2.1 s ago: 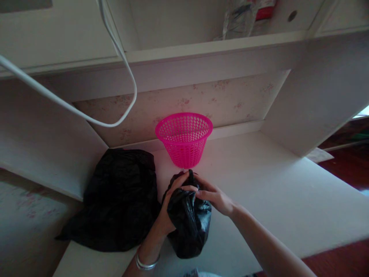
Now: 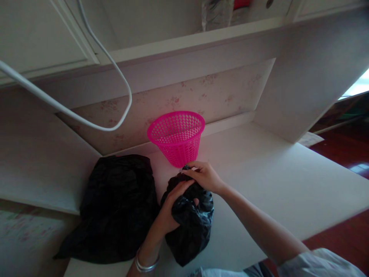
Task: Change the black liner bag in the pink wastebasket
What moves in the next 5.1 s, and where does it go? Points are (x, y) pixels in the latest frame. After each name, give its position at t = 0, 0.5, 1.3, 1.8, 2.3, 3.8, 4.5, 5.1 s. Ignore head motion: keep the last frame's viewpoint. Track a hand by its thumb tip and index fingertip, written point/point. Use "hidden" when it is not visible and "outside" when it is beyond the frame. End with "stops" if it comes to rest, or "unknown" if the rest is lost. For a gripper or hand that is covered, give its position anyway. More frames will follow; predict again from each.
small filled black trash bag: (188, 224) (189, 224) (190, 223) (190, 222) (191, 209) (193, 215) (243, 163) (238, 158)
left hand: (196, 201)/(194, 182) (192, 205)/(199, 201) (187, 206)/(199, 198) (184, 205)/(196, 199) (182, 221)/(195, 211) (192, 167)/(199, 157) (182, 207)/(180, 202) (174, 219)/(176, 218)
right hand: (183, 171)/(182, 174) (184, 169)/(184, 173) (186, 167)/(187, 171) (187, 179)/(182, 181) (188, 166)/(195, 173) (195, 185)/(197, 188) (243, 142)/(242, 142) (239, 144)/(247, 132)

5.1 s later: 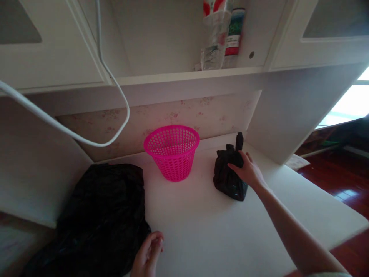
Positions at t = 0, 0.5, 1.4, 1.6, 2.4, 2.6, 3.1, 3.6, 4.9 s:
large empty black liner bag: (101, 223) (101, 223) (101, 223) (101, 223) (125, 231) (126, 231) (129, 224) hidden (100, 243)
left hand: (162, 238)/(163, 238) (149, 246)/(149, 230) (149, 258)/(152, 243) (110, 249)/(109, 238) (102, 247)/(102, 243) (99, 248)/(100, 242) (87, 243)/(89, 236) unknown
right hand: (231, 163)/(239, 152) (188, 172)/(189, 156) (206, 219)/(201, 214) (188, 228)/(186, 221) (174, 232)/(174, 230) (175, 233)/(174, 230) (175, 227)/(176, 226) (176, 211)/(173, 217) (137, 210)/(139, 207)

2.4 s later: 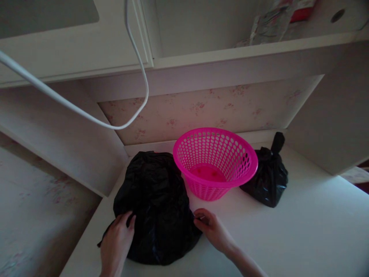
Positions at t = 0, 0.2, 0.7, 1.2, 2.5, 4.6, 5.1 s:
large empty black liner bag: (155, 209) (155, 209) (159, 205) hidden (140, 217) (108, 145) (152, 147)
left hand: (132, 216)/(131, 213) (129, 216)/(130, 212) (121, 210)/(122, 205) unknown
right hand: (194, 220)/(193, 218) (195, 221)/(193, 218) (196, 216)/(196, 215) (198, 201)/(193, 206) (162, 193)/(163, 190) (226, 184)/(222, 172) (234, 178)/(229, 162)

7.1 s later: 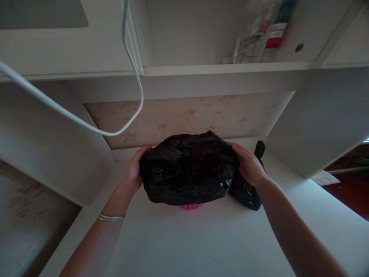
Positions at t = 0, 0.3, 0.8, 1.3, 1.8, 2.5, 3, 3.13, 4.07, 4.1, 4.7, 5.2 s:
pink plastic wastebasket: (191, 206) (192, 185) (189, 191) (189, 190) (189, 189) (191, 194) (191, 196) (190, 197) (188, 200) (188, 200) (189, 197) (190, 205)
large empty black liner bag: (189, 169) (192, 182) (190, 190) (190, 187) (190, 184) (191, 191) (192, 196) (190, 198) (188, 200) (188, 199) (190, 195) (190, 204)
left hand: (147, 149)/(152, 149) (157, 158)/(153, 158) (153, 161)/(152, 158) unknown
right hand: (231, 147)/(226, 143) (218, 149)/(214, 147) (210, 150)/(208, 154) unknown

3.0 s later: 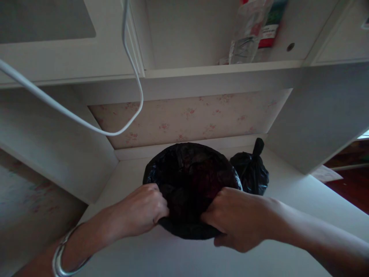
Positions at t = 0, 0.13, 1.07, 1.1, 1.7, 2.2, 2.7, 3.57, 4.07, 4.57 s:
pink plastic wastebasket: (192, 191) (191, 192) (190, 194) (190, 194) (191, 191) (192, 199) (190, 201) (187, 203) (188, 204) (193, 205)
large empty black liner bag: (192, 189) (191, 191) (189, 193) (188, 192) (191, 189) (191, 197) (188, 197) (187, 197) (188, 198) (192, 204)
left hand: (158, 210)/(159, 226) (149, 199)/(157, 213) (145, 193)/(157, 206) (141, 192)/(157, 201) (182, 233)/(188, 227) (134, 202)/(157, 212) outside/(200, 234) unknown
right hand: (219, 248)/(214, 227) (227, 241)/(219, 225) (216, 245)/(204, 235) (217, 248)/(202, 233) (231, 257)/(215, 227) unknown

